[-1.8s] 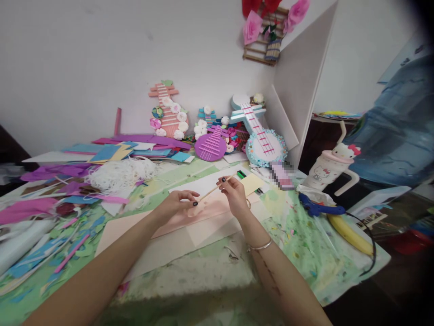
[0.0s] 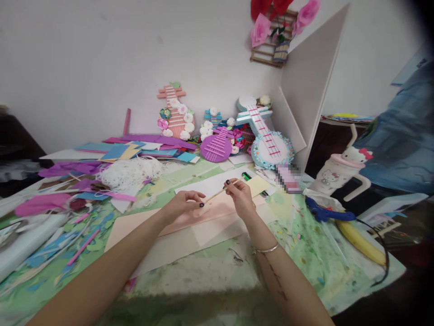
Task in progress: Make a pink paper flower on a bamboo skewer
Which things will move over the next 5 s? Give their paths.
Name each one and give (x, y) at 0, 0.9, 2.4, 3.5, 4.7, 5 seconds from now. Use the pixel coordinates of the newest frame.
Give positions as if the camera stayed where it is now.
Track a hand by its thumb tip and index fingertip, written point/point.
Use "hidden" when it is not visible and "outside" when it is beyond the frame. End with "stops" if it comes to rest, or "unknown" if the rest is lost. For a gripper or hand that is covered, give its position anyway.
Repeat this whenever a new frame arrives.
bamboo skewer: (222, 190) (223, 189) (223, 189) (219, 186) (231, 184) (216, 187)
left hand: (204, 205)/(200, 207) (204, 204)/(200, 206) (204, 204)/(200, 208) (204, 197)/(198, 196) (198, 193)/(196, 190) (197, 199)/(201, 194)
right hand: (227, 183)/(227, 185) (230, 182)/(231, 181) (229, 182)/(231, 182) (228, 182)/(230, 182) (224, 187)/(221, 187) (208, 202)/(204, 202)

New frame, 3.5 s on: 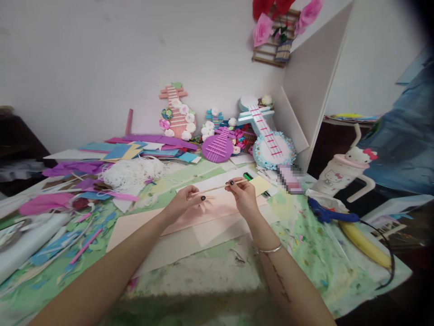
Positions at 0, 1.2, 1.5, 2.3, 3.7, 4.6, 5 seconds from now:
bamboo skewer: (221, 187) (232, 185) (218, 187) (225, 188) (218, 189) stops
small pale pink paper piece: (202, 203) (196, 206) (199, 209) (206, 208) (206, 214) (206, 214) (206, 210)
left hand: (206, 197)/(200, 196) (200, 193)/(198, 190) (198, 200)/(202, 194) (204, 200)/(203, 198) (209, 203)/(206, 202) (209, 203)/(207, 202) (208, 200)/(203, 199)
right hand: (230, 182)/(232, 182) (226, 187)/(223, 187) (209, 203)/(206, 202) (217, 198)/(216, 201) (209, 202)/(208, 201) (210, 202)/(213, 203) (211, 200)/(215, 202)

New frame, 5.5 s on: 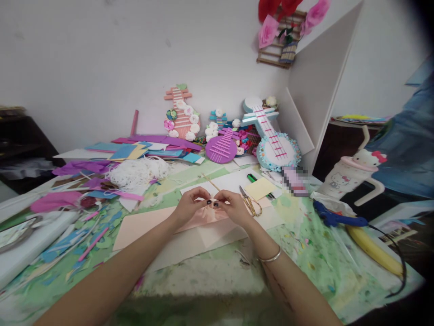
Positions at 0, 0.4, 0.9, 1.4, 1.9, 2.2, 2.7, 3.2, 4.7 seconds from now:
bamboo skewer: (220, 192) (218, 192) (215, 192) (215, 193) (216, 193) (216, 193) (231, 181) (219, 190) (218, 197)
right hand: (215, 203)/(214, 203) (214, 202)/(214, 204) (215, 207)/(214, 203) (214, 205)/(215, 202) (216, 204)/(216, 202) (216, 205)/(215, 202) (236, 188)/(234, 175) (233, 195)/(226, 192) (226, 197)/(226, 201)

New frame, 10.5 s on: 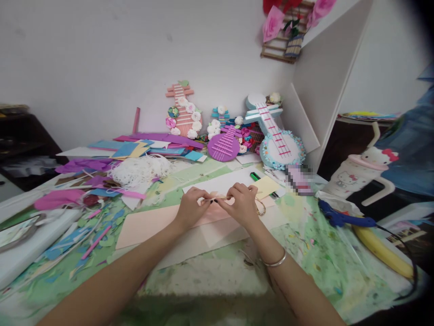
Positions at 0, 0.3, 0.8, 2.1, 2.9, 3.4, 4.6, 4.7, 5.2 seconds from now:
small pale pink paper piece: (214, 201) (214, 201) (214, 201) (212, 207) stops

